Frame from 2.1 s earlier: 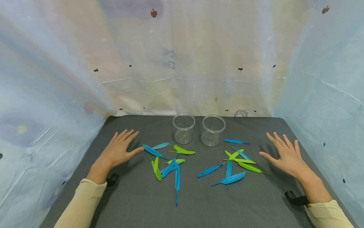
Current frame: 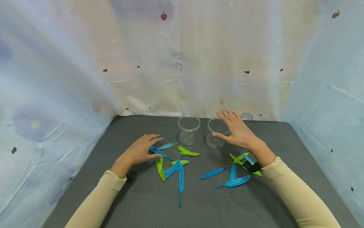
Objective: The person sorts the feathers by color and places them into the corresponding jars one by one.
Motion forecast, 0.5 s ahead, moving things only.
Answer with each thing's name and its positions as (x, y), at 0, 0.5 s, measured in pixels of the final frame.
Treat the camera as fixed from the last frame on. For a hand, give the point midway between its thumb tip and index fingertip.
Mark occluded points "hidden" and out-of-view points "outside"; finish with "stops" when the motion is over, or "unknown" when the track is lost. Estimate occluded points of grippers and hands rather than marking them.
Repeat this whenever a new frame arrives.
right hand: (215, 124) (206, 123)

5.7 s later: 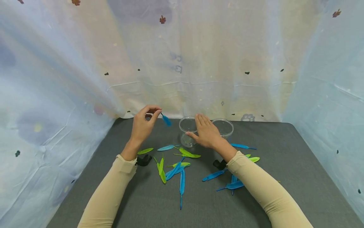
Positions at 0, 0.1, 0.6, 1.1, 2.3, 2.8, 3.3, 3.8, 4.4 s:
blue feather: (167, 120) (169, 118) (176, 118) (184, 123) (186, 132) stops
left hand: (158, 111) (159, 109) (165, 109) (171, 113) (178, 118) (168, 122) (171, 132) (176, 141) (177, 145)

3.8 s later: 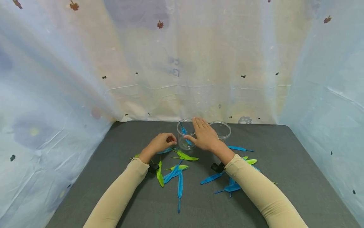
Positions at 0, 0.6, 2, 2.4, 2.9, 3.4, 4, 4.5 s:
light blue feather: (166, 151) (166, 151) hidden hidden hidden hidden (162, 137) (163, 129)
left hand: (174, 144) (175, 148) (175, 150) (174, 149) (171, 142) (167, 135) (159, 127) (154, 119)

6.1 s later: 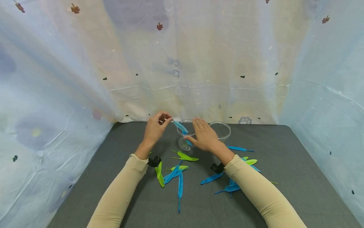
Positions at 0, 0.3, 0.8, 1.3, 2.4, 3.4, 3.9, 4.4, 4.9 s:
light blue feather: (180, 127) (182, 129) (184, 133) (185, 143) stops
blue feather: (173, 174) (173, 174) (173, 174) (173, 174) (173, 174) (173, 174) (173, 174) (172, 174) (169, 167)
left hand: (169, 118) (172, 121) (176, 124) (173, 128) (174, 149) (178, 164) (179, 166) (178, 164) (174, 155)

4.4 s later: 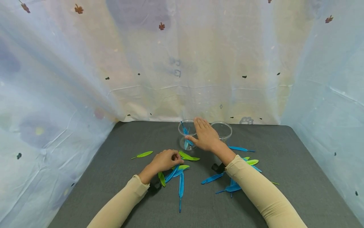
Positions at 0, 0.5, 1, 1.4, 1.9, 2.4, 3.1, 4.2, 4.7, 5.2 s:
blue feather: (173, 173) (170, 166) (168, 156) (167, 148) (166, 138) (167, 127) (177, 124) (184, 130) (185, 132) (189, 136)
left hand: (180, 163) (175, 154) (169, 144) (165, 136) (160, 127) (158, 118) (167, 116) (177, 124) (178, 125) (173, 126)

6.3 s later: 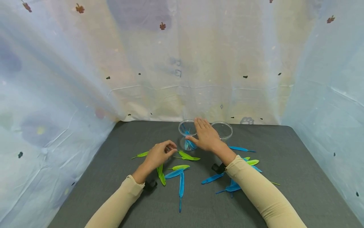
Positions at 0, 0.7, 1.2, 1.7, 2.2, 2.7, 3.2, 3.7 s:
blue feather: (175, 174) (175, 174) (175, 174) (174, 176) (174, 175) (171, 167) (168, 158) (166, 152)
left hand: (174, 151) (182, 165) (184, 170) (184, 172) (184, 172) (182, 167) (173, 153) (168, 143)

